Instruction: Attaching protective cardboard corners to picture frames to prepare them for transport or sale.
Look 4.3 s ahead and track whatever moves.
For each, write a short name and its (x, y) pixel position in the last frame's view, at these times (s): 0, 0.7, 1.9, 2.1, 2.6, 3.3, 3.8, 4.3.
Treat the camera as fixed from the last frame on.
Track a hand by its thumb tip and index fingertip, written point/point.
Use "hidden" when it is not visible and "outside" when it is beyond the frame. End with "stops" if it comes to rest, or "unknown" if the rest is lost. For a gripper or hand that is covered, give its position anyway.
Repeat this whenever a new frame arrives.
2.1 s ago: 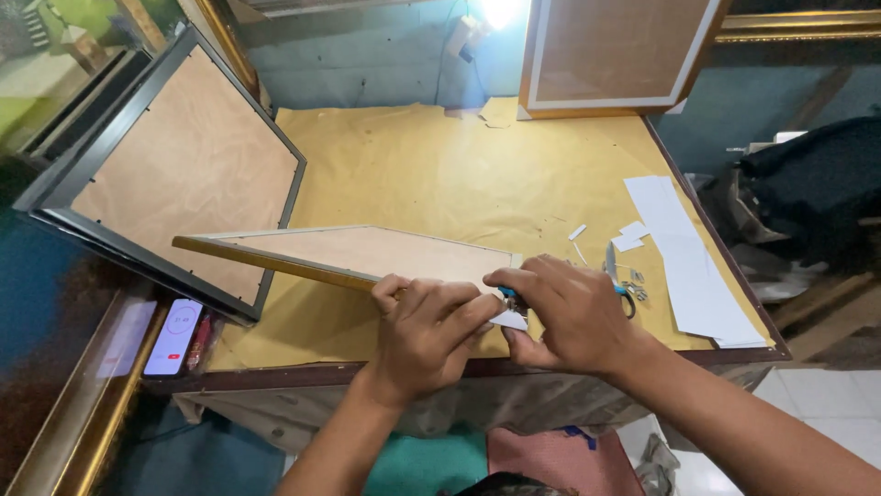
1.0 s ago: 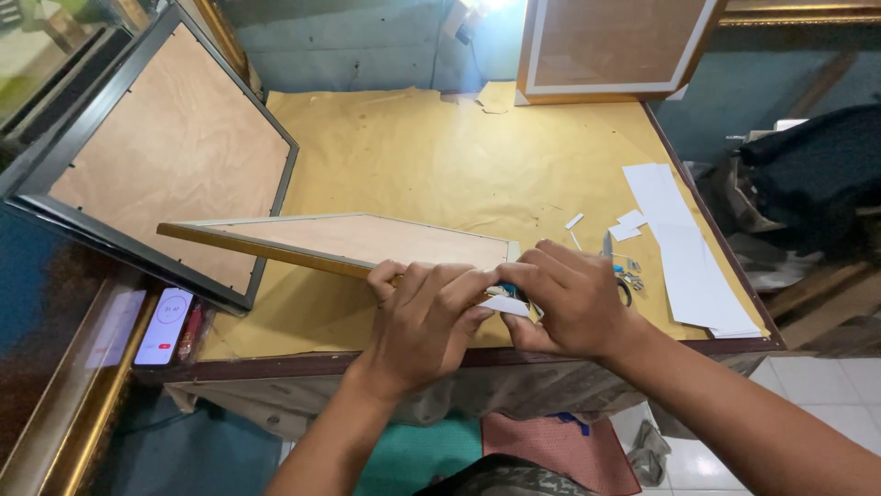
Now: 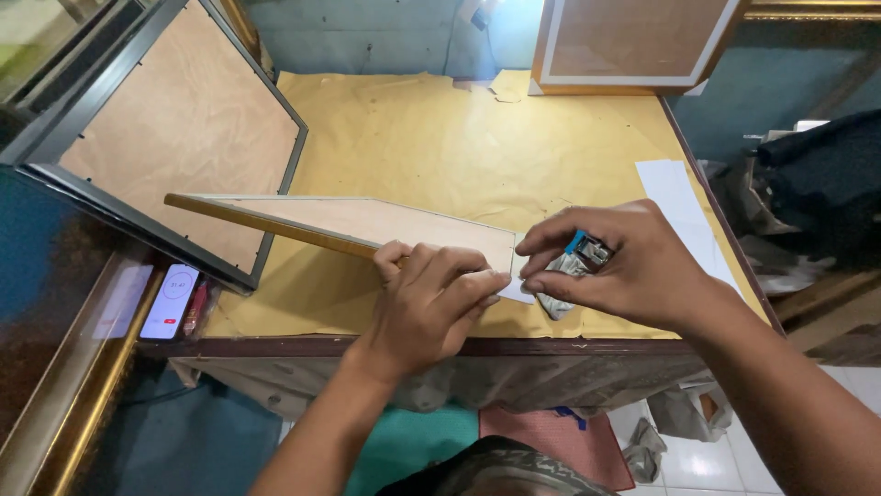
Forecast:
blue and metal stapler: (588, 251) (561, 243) (550, 313) (561, 313) (575, 269) (524, 271) stops
left hand: (503, 297)/(502, 280) (492, 293)/(503, 286) (503, 297)/(509, 290) (504, 295)/(512, 288) (507, 294)/(512, 274) (498, 299)/(513, 268) (500, 298)/(512, 267) (502, 297)/(517, 241)
right hand: (531, 279)/(519, 252) (534, 260)/(543, 259) (515, 289)/(512, 286) (518, 293)/(520, 277) (515, 305)/(539, 237) (507, 306)/(494, 246) (507, 304)/(496, 257) (510, 302)/(497, 253)

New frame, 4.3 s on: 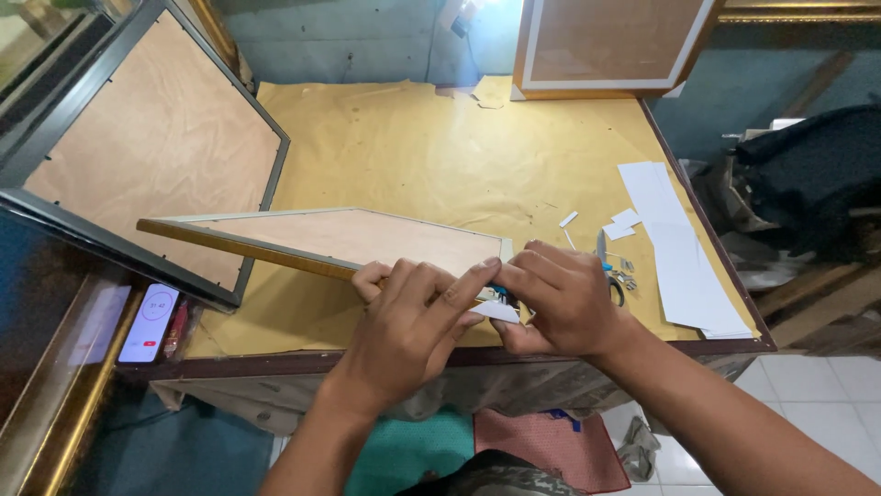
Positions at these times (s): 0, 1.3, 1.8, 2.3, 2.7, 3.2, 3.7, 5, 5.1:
golden-brown picture frame: (339, 240) (338, 241) (344, 236) (375, 173) (451, 130) (461, 120) (417, 118) (460, 98) (477, 85)
blue and metal stapler: (507, 292) (531, 265) (571, 282) (595, 237) (628, 159) (644, 12) (598, 21) (672, 11) (683, 5)
small white cardboard corner piece: (497, 311) (494, 307) (508, 296) (526, 192) (569, 56) (572, 13) (558, 3) hidden hidden
left hand: (485, 317)/(497, 259) (481, 320)/(473, 262) (486, 302)/(503, 280) (512, 194)/(520, 170) (562, 52)/(553, 61) (569, 35)/(553, 7) (511, 46)/outside (353, 70)/(355, 108) (380, 52)/(378, 97)
right hand: (495, 319)/(479, 270) (487, 332)/(508, 224) (500, 306)/(527, 247) (553, 236)/(566, 192) (601, 157)/(605, 118) outside (563, 4)/outside outside outside

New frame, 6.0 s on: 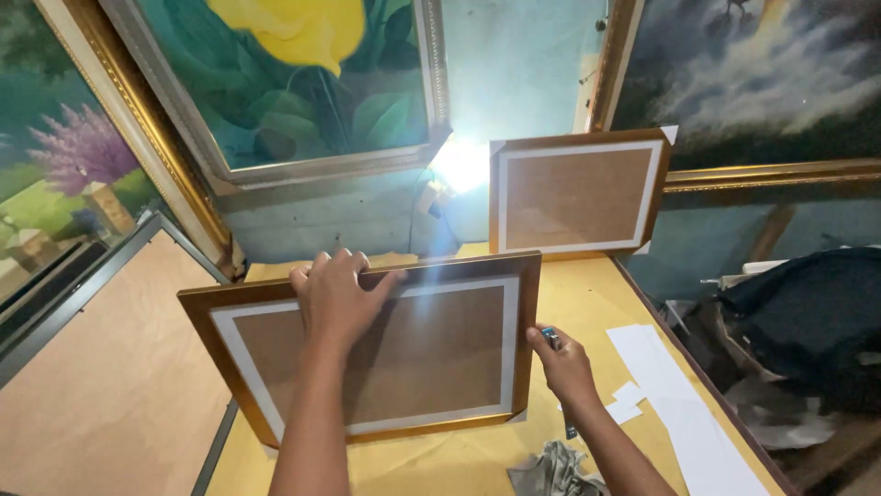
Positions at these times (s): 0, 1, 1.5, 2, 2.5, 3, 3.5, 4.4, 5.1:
golden-brown picture frame: (379, 358) (364, 343) (373, 335) (382, 336) (396, 337) (397, 339) (391, 336) stops
blue and metal stapler: (559, 372) (564, 422) stops
small white cardboard corner piece: (518, 416) (509, 386) hidden hidden hidden hidden hidden (535, 386) (533, 391)
small white cardboard corner piece: (627, 392) (627, 392) (627, 392) (626, 393) (628, 399) (608, 382) (584, 362) (534, 294) (528, 295)
left hand: (401, 269)/(369, 276) (501, 284)/(461, 294) (504, 287)/(465, 286) (500, 284)/(465, 287) (503, 289)/(466, 294) (502, 289)/(465, 295) (494, 298)/(461, 296) (518, 275)/(521, 285) (527, 303)/(510, 289)
right hand: (530, 331)/(531, 331) (555, 428)/(572, 409) (604, 434)/(603, 427) (623, 400)/(631, 383) (624, 401)/(638, 389) (628, 397)/(639, 381) (592, 368)/(593, 358) (543, 301)/(553, 294) (540, 303)/(550, 296)

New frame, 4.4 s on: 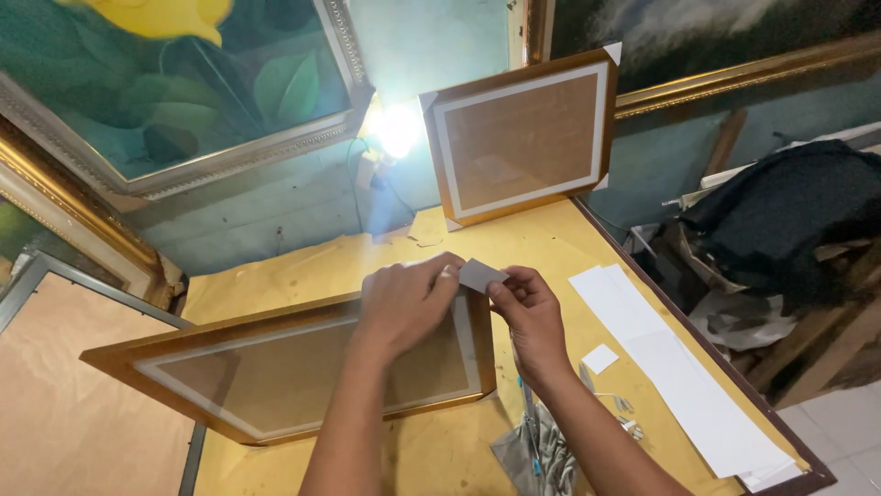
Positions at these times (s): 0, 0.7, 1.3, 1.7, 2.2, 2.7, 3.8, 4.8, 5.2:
golden-brown picture frame: (314, 369) (313, 370) (320, 362) (324, 358) (319, 360) (311, 359) (312, 356) (294, 367) (266, 377)
blue and metal stapler: (530, 427) (530, 427) (530, 427) (530, 427) (530, 427) (530, 427) (530, 427) (527, 415) (538, 396)
small white cardboard corner piece: (480, 277) (475, 279) (478, 274) (478, 270) (480, 274) (472, 269) (468, 276) (466, 283) (457, 295)
left hand: (450, 271)/(460, 276) (468, 297)/(449, 282) (475, 281)/(445, 278) (475, 278)/(446, 278) (480, 282)/(447, 281) (472, 278)/(445, 278) (466, 284)/(480, 267) (461, 291)/(465, 270) (458, 299)/(464, 280)
right hand: (490, 285)/(501, 273) (488, 288)/(498, 276) (495, 371)/(499, 350) (514, 409)/(524, 369) (511, 405)/(525, 367) (473, 332)/(491, 277) (488, 289)/(475, 273) (513, 395)/(531, 372) (550, 368)/(550, 368)

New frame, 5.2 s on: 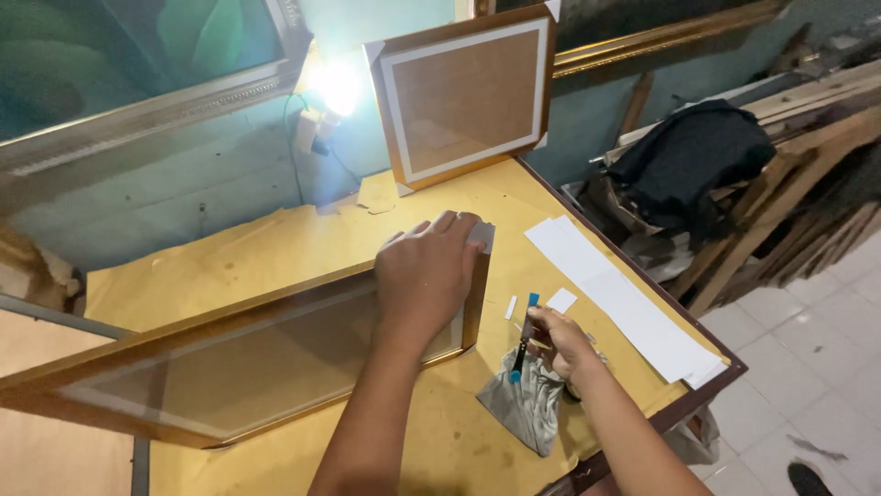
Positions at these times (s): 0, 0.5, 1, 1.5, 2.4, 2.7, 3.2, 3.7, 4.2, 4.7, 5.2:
golden-brown picture frame: (268, 353) (278, 375) (328, 408) (352, 484) outside outside outside outside outside outside (372, 454)
blue and metal stapler: (524, 339) (552, 376) (584, 382) (595, 325) (613, 417) (609, 414) (602, 409) (596, 415) (585, 386) (599, 395) (589, 326)
small white cardboard corner piece: (483, 236) (499, 263) (532, 308) (567, 372) (613, 465) (604, 464) (605, 473) (593, 471) (579, 476) (534, 419) (538, 355)
left hand: (473, 244)/(471, 225) (490, 279)/(485, 254) (535, 303)/(528, 294) (555, 384)/(565, 362) (582, 448)/(597, 434) (569, 461)/(591, 428) (573, 457)/(597, 410) (559, 466)/(585, 414) (546, 480)/(561, 425) (530, 438)/(533, 398) (529, 364)/(523, 356)
right hand: (531, 312)/(529, 313) (558, 344)/(536, 344) (576, 321)/(570, 343) (592, 344)/(561, 311) (602, 449)/(568, 400) (598, 463)/(574, 404) (590, 445)/(574, 409) (590, 465)/(566, 412) (585, 448)/(552, 364) (548, 414)/(547, 395) (548, 362)/(536, 328)

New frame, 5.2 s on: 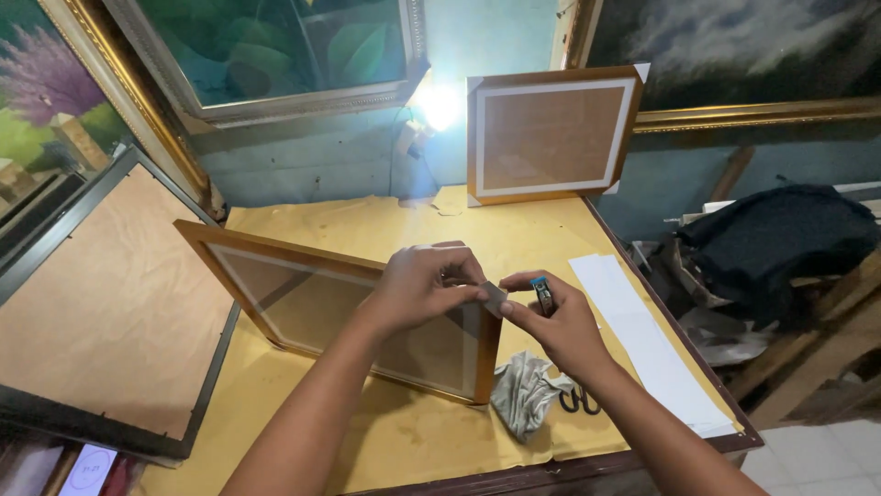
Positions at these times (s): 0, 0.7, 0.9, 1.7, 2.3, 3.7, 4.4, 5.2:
golden-brown picture frame: (361, 311) (356, 318) (356, 316) (348, 316) (351, 313) (280, 388) (280, 407) (283, 400)
blue and metal stapler: (544, 295) (536, 277) (534, 279) (507, 322) (507, 295) (470, 402) (472, 435) (482, 417)
small white cardboard corner piece: (494, 298) (491, 301) (490, 298) (486, 308) (489, 288) (460, 432) (454, 456) (461, 449)
left hand: (482, 296)/(478, 287) (480, 297)/(474, 290) (479, 293)/(476, 287) (481, 298)/(479, 289) (478, 288)/(480, 280) (447, 439)/(453, 409) (442, 466)/(451, 408) (449, 458)/(451, 408)
right hand: (502, 308)/(504, 287) (504, 296)/(505, 293) (506, 292)/(506, 294) (498, 316)/(486, 287) (486, 296)/(497, 282) (459, 443)/(444, 387) (451, 464)/(446, 418) (453, 460)/(463, 383)

